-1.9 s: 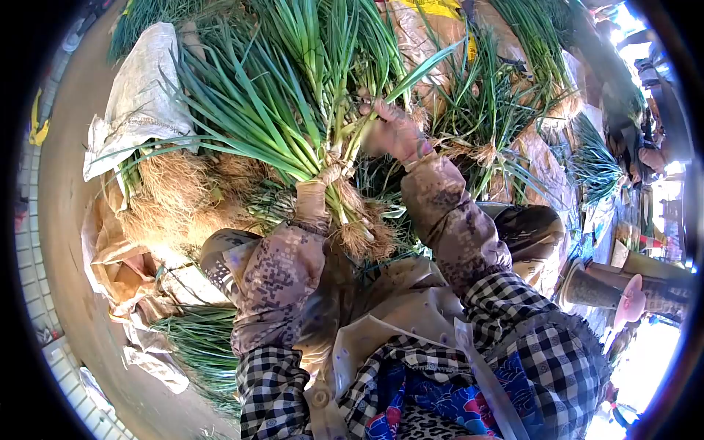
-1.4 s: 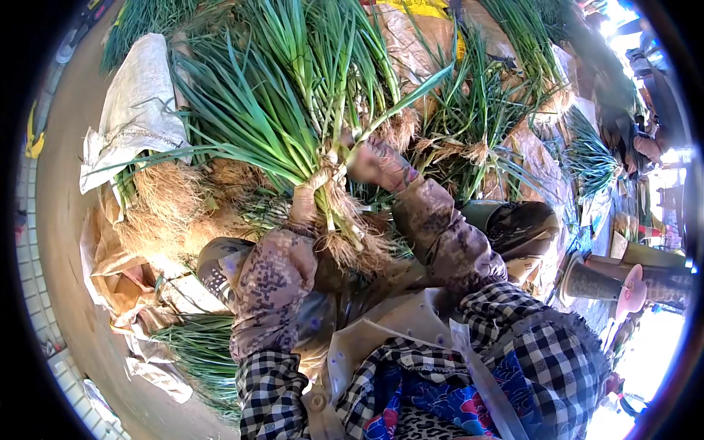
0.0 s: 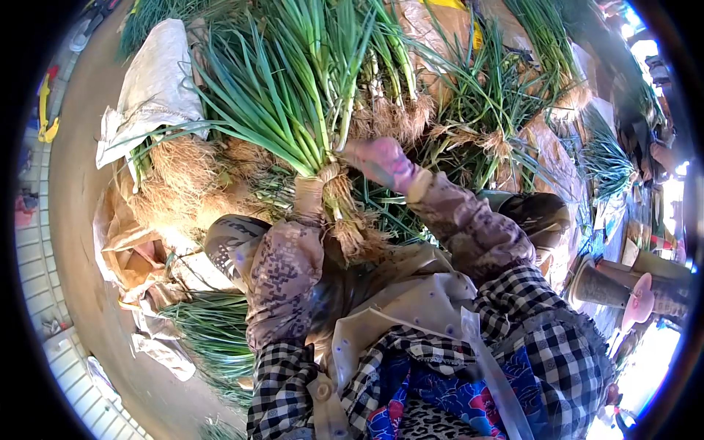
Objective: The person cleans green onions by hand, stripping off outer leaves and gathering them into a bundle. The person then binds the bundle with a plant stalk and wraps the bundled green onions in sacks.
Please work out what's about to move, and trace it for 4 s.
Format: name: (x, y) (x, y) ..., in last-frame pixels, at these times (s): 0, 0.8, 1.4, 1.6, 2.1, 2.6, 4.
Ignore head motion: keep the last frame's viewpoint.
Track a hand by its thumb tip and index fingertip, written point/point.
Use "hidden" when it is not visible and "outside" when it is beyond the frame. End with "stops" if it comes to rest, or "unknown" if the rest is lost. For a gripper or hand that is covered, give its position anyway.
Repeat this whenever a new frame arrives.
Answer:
bunch of green onions: (303, 141) (313, 147) (328, 149) (324, 148) (328, 158) (321, 161) (326, 151)
single green onion: hidden hidden hidden (346, 130) (367, 137) stops
left hand: (334, 166)/(332, 157) (337, 179)/(348, 174) (351, 175)/(359, 173) (355, 170)/(358, 165) (361, 183)/(369, 164) (351, 181)/(367, 167) (364, 169)/(362, 157)
right hand: (346, 172)/(349, 165) (325, 124)/(333, 117) (380, 195)/(375, 190) (474, 140)/(469, 139) (401, 150)/(398, 131) (452, 125)/(454, 118) (472, 133)/(469, 137)

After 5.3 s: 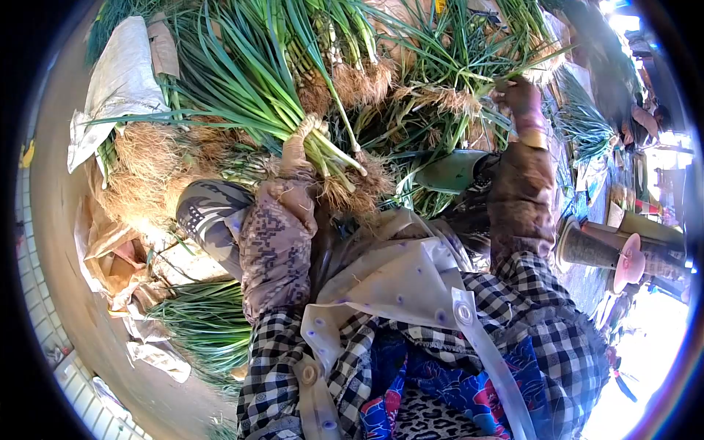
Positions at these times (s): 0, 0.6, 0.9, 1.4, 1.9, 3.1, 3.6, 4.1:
bunch of green onions: (280, 110) (264, 112) (249, 116) (238, 103) (251, 101) (265, 124) (285, 119) (307, 126)
single green onion: (340, 108) (340, 108) (328, 90) (291, 138) hidden hidden hidden hidden
left hand: (306, 119)/(316, 116) (300, 132)/(305, 115) (285, 127)/(286, 111) (269, 129)/(279, 103) (285, 115)/(293, 106) (292, 141)/(301, 135) (315, 139)/(324, 127) (345, 156)/(347, 151)
right hand: (494, 78)/(494, 79) (356, 142)/(358, 135) (341, 138)/(344, 135) (325, 145)/(323, 139) (356, 65)/(365, 62) (353, 60)/(349, 63) (352, 98)/(347, 102) (348, 129)/(352, 126)

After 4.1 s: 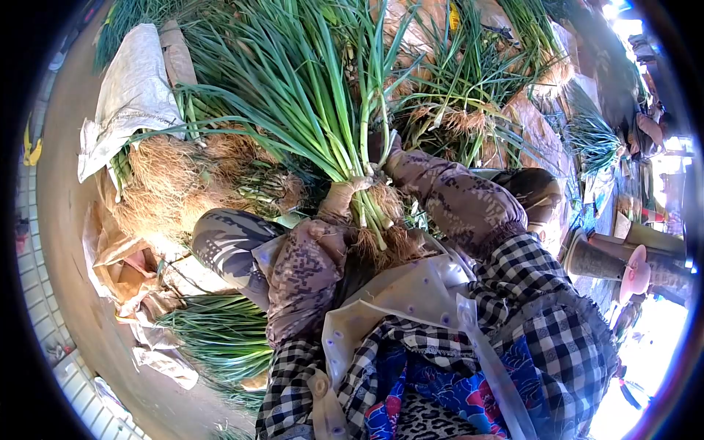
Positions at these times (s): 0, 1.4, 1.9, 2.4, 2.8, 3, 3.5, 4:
bunch of green onions: (328, 148) (299, 142) (289, 137) (298, 145) (296, 144) (293, 138) (305, 152) (310, 154)
left hand: (365, 179)/(367, 174) (328, 164)/(336, 163) (319, 158)/(325, 156) (329, 161)/(334, 155) (322, 163)/(325, 164) (314, 157)/(319, 154) (330, 177)/(336, 170) (352, 180)/(356, 171)
right hand: (366, 149)/(369, 145) (359, 137)/(351, 133) (393, 155)/(383, 148) (420, 125)/(415, 106) (357, 211)/(351, 206) (391, 190)/(392, 186) (354, 108)/(347, 108) (335, 124)/(341, 125)

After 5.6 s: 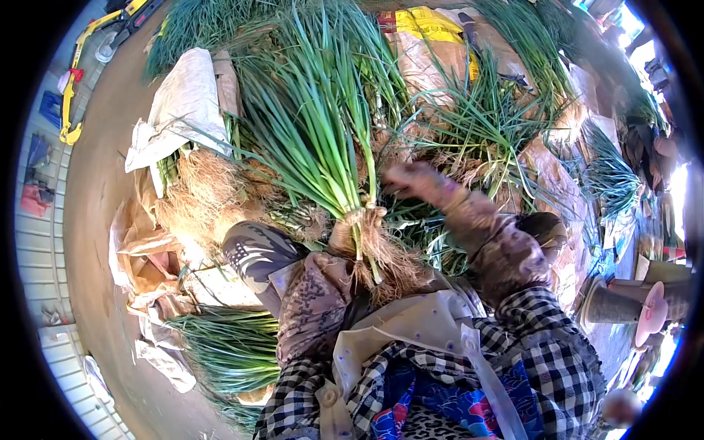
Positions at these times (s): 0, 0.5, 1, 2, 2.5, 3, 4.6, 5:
bunch of green onions: (336, 181) (323, 175) (318, 163) (297, 203) (226, 210) (198, 240) (180, 388) (290, 383)
left hand: (356, 211)/(367, 198) (345, 195)/(361, 171) (327, 192)/(352, 174) (310, 249)/(303, 239) (168, 245)/(168, 235) (122, 266)/(118, 261) (192, 398)/(185, 395) (312, 387)/(315, 381)
right hand: (397, 169)/(391, 170) (380, 189)/(378, 180) (381, 130)/(391, 103) (331, 183)/(332, 176) (463, 119)/(470, 116) (258, 191)/(245, 191) (356, 109)/(360, 108) (246, 171)/(247, 155)

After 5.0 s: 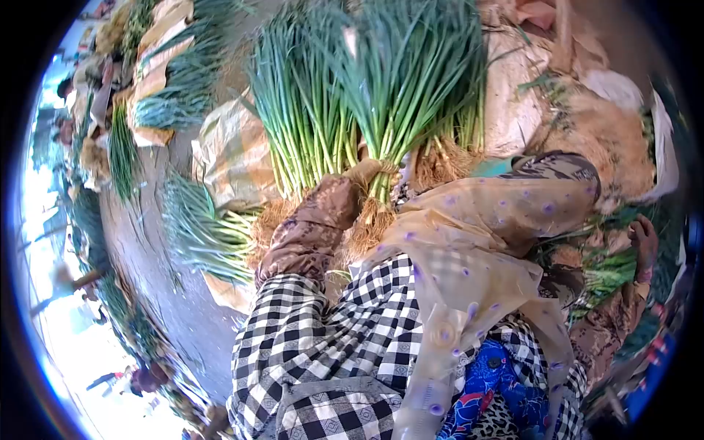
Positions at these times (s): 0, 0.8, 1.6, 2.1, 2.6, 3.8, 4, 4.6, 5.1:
bunch of green onions: (387, 126) (317, 146) (316, 141) hidden hidden hidden hidden hidden hidden
large bundle of cleaned green onions: (453, 93) (453, 93) (453, 93) (453, 93) (453, 93) (453, 93) (453, 93) (453, 93) (464, 69)
sack with green and yellow logo: (351, 44) (351, 44) (387, 103) (316, 93) (324, 93) (331, 89) stops
plain white woven sack: (513, 101) (513, 101) (513, 101) (513, 101) (513, 101) (513, 101) (513, 101) (525, 84) (519, 78)
left hand: (398, 165)/(398, 167) (323, 160)/(327, 165) (422, 157)/(384, 121) (315, 138)/(281, 129) (315, 151)/(291, 143) (378, 143)/(380, 139) (375, 140)/(377, 136) (372, 97)/(385, 101) (394, 91)/(395, 92)
right hand: (640, 223)/(638, 215) (621, 156)/(619, 146) (599, 138)/(596, 126) (642, 175)/(640, 167) (673, 202)/(672, 194) (619, 239)/(616, 248) (583, 157)/(580, 150) (526, 108)/(534, 108) (522, 101)/(515, 99)

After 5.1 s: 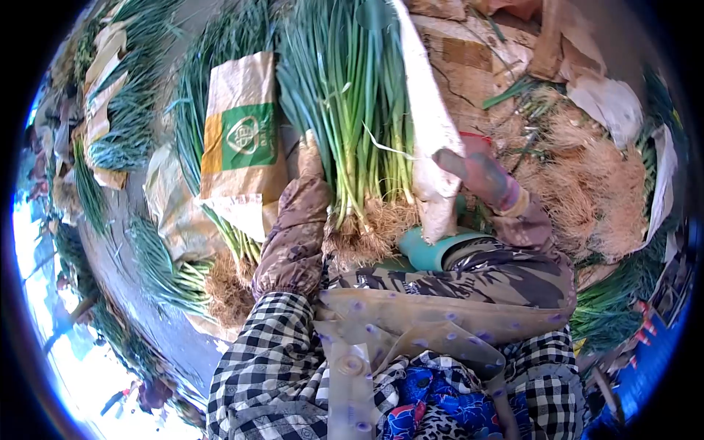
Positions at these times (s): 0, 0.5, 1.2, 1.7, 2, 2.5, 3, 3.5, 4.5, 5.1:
large bundle of cleaned green onions: (354, 119) (346, 113) (422, 96) (394, 114) (394, 114) (394, 114) (461, 111) (478, 5) (430, 106) (430, 106)
plain white woven sack: (431, 126) (418, 88) (470, 126) (447, 137) (458, 135) (482, 131) (390, 97) (431, 89) (510, 137) (298, 97)
left hand: (307, 134)/(314, 130) (309, 133)/(300, 135) (381, 118)/(369, 121) (288, 201)/(294, 198) (315, 160)/(315, 157) (318, 176)/(319, 173) (418, 191)/(408, 190) (428, 193)/(418, 187) (446, 71)/(438, 59) (245, 75)/(231, 80)
right hand: (442, 155)/(436, 148) (422, 125)/(414, 119) (449, 136)/(448, 138) (408, 137)/(413, 115) (423, 145)/(429, 123) (464, 151)/(465, 136) (501, 162)/(501, 145) (429, 162)/(450, 135) (501, 169)/(497, 148) (489, 173)/(486, 156)

